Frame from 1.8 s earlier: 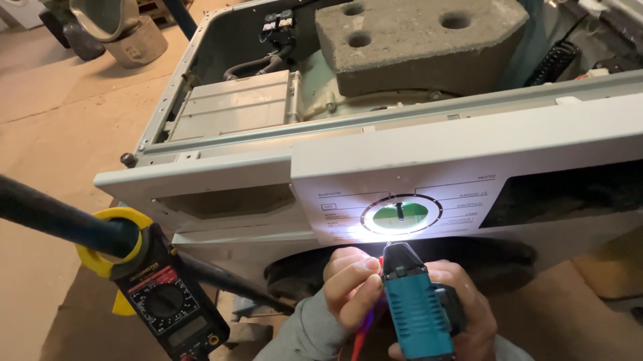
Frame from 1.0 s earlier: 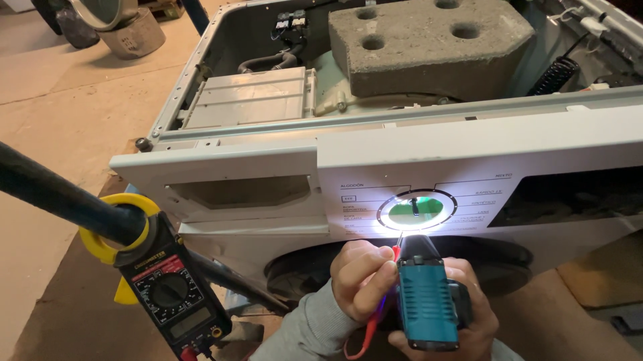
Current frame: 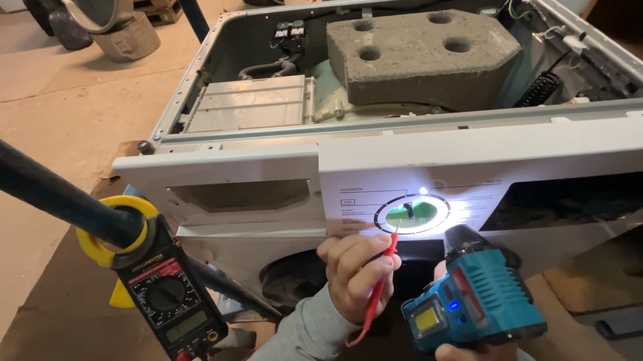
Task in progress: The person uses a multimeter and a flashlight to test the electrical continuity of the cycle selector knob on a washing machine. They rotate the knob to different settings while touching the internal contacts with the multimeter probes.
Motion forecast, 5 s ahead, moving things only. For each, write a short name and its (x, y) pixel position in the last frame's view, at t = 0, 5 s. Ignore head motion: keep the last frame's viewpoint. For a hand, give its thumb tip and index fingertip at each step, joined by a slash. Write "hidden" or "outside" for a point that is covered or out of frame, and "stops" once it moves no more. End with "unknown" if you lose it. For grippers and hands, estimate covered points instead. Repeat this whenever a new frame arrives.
teal cordless driver with work light: (482, 291) (474, 341)
left hand: (396, 255)/(385, 263) (406, 244)/(395, 248)
right hand: (442, 339)/(446, 282) outside/(430, 358)

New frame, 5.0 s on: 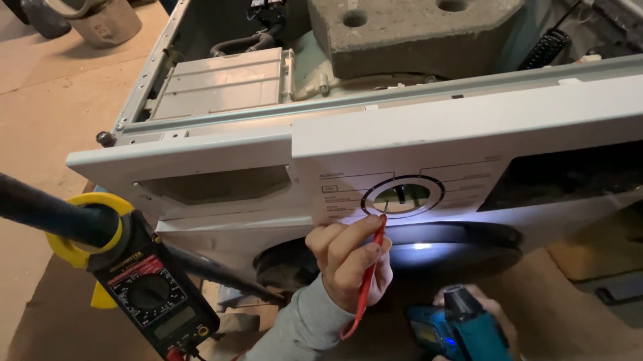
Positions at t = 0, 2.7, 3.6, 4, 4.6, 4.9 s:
teal cordless driver with work light: (470, 329) outside outside stops
red multimeter probe: (371, 263) (357, 279) outside outside outside outside
left hand: (388, 237)/(372, 244) (375, 251)/(370, 265) outside outside outside outside
right hand: outside/(428, 343) outside (343, 334)/(346, 319) (320, 349)/(320, 317) (282, 325)/(286, 315) (338, 359)/(342, 351)

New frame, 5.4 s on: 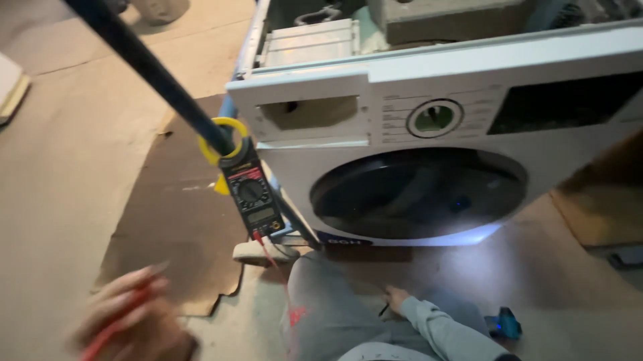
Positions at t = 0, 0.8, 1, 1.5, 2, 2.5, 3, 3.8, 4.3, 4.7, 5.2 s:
red multimeter probe: (123, 313) (372, 291) (381, 290) (411, 274) (407, 266) (383, 265) (384, 264) (376, 277) (365, 272) (371, 266) (375, 250)
black multimeter probe: (385, 308) (438, 314) (447, 326) (421, 286) (428, 286) (477, 281) (489, 246) (467, 280) (454, 284) (457, 284) (479, 245)
left hand: (176, 297)/(164, 281) (373, 289)/(377, 277) (382, 290)/(385, 281) (406, 279)/(414, 265) (405, 275)/(410, 260) (389, 257)/(390, 246) (406, 264)/(399, 245) (400, 280)/(397, 264) (393, 276)/(390, 254) (401, 267)/(395, 252) (404, 240)/(395, 227)
right hand: (383, 295)/(385, 289) (431, 297)/(428, 307) (439, 304)/(435, 313) (419, 281)/(416, 295) (417, 290)/(418, 296) (482, 285)/(473, 277) (475, 251)/(479, 242) (445, 283)/(454, 273) (434, 281)/(443, 273) (436, 280)/(444, 270) (454, 236)/(468, 228)

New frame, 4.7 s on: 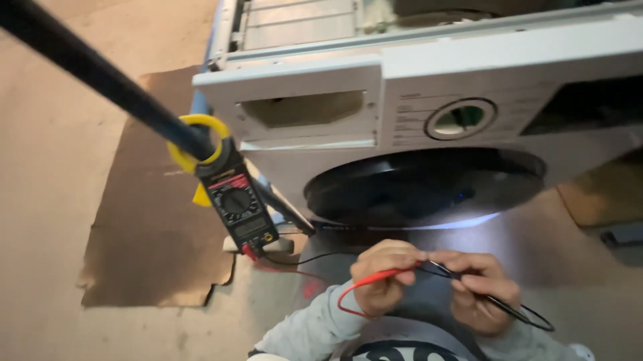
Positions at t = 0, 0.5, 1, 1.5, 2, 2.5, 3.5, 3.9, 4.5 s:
red multimeter probe: (383, 275) (388, 259) (426, 170) (423, 157) (431, 159) stops
black multimeter probe: (480, 293) (509, 250) (505, 167) (512, 160) (509, 161) (510, 164) (506, 165) (501, 164) (495, 162)
left hand: (417, 277)/(411, 258) (421, 246)/(412, 232) (448, 156)/(439, 145) (436, 148)/(426, 152) (441, 151)/(440, 146) stops
right hand: (455, 287)/(465, 277) (479, 238)/(496, 230) (473, 156)/(502, 151) (479, 153)/(513, 144) (473, 148)/(512, 142) (474, 149)/(512, 146) (472, 149)/(510, 146) (467, 151)/(496, 146) (463, 149)/(489, 146)

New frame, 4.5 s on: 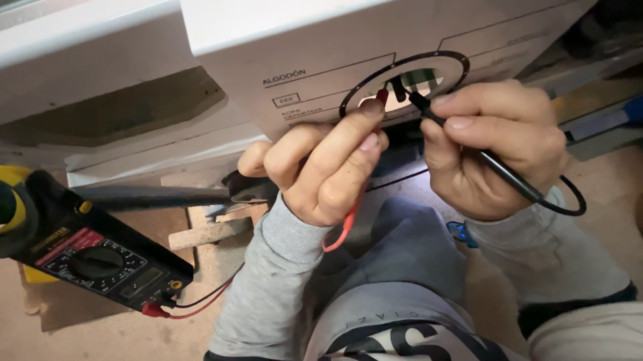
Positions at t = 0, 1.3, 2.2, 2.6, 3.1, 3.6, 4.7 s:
black multimeter probe: (475, 146) (463, 145) (462, 137) (463, 137) (459, 140) (455, 143) (465, 147)
right hand: (421, 125)/(464, 120) (410, 121)/(456, 120) (410, 117)/(460, 112) (408, 116)/(457, 114) (404, 118)/(453, 116) (401, 119)/(448, 117) (413, 123)/(459, 120)

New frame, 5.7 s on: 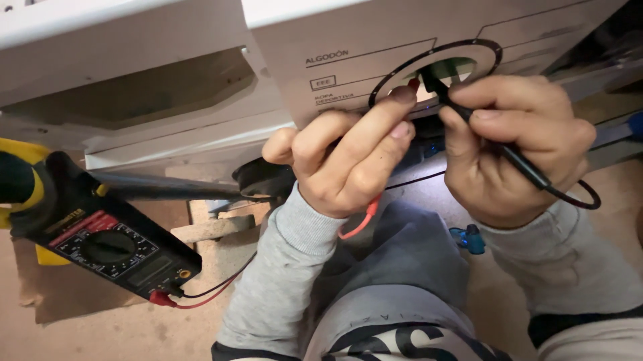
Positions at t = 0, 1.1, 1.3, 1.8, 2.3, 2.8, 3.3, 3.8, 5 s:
right hand: (441, 116)/(480, 114) (433, 111)/(481, 111) stops

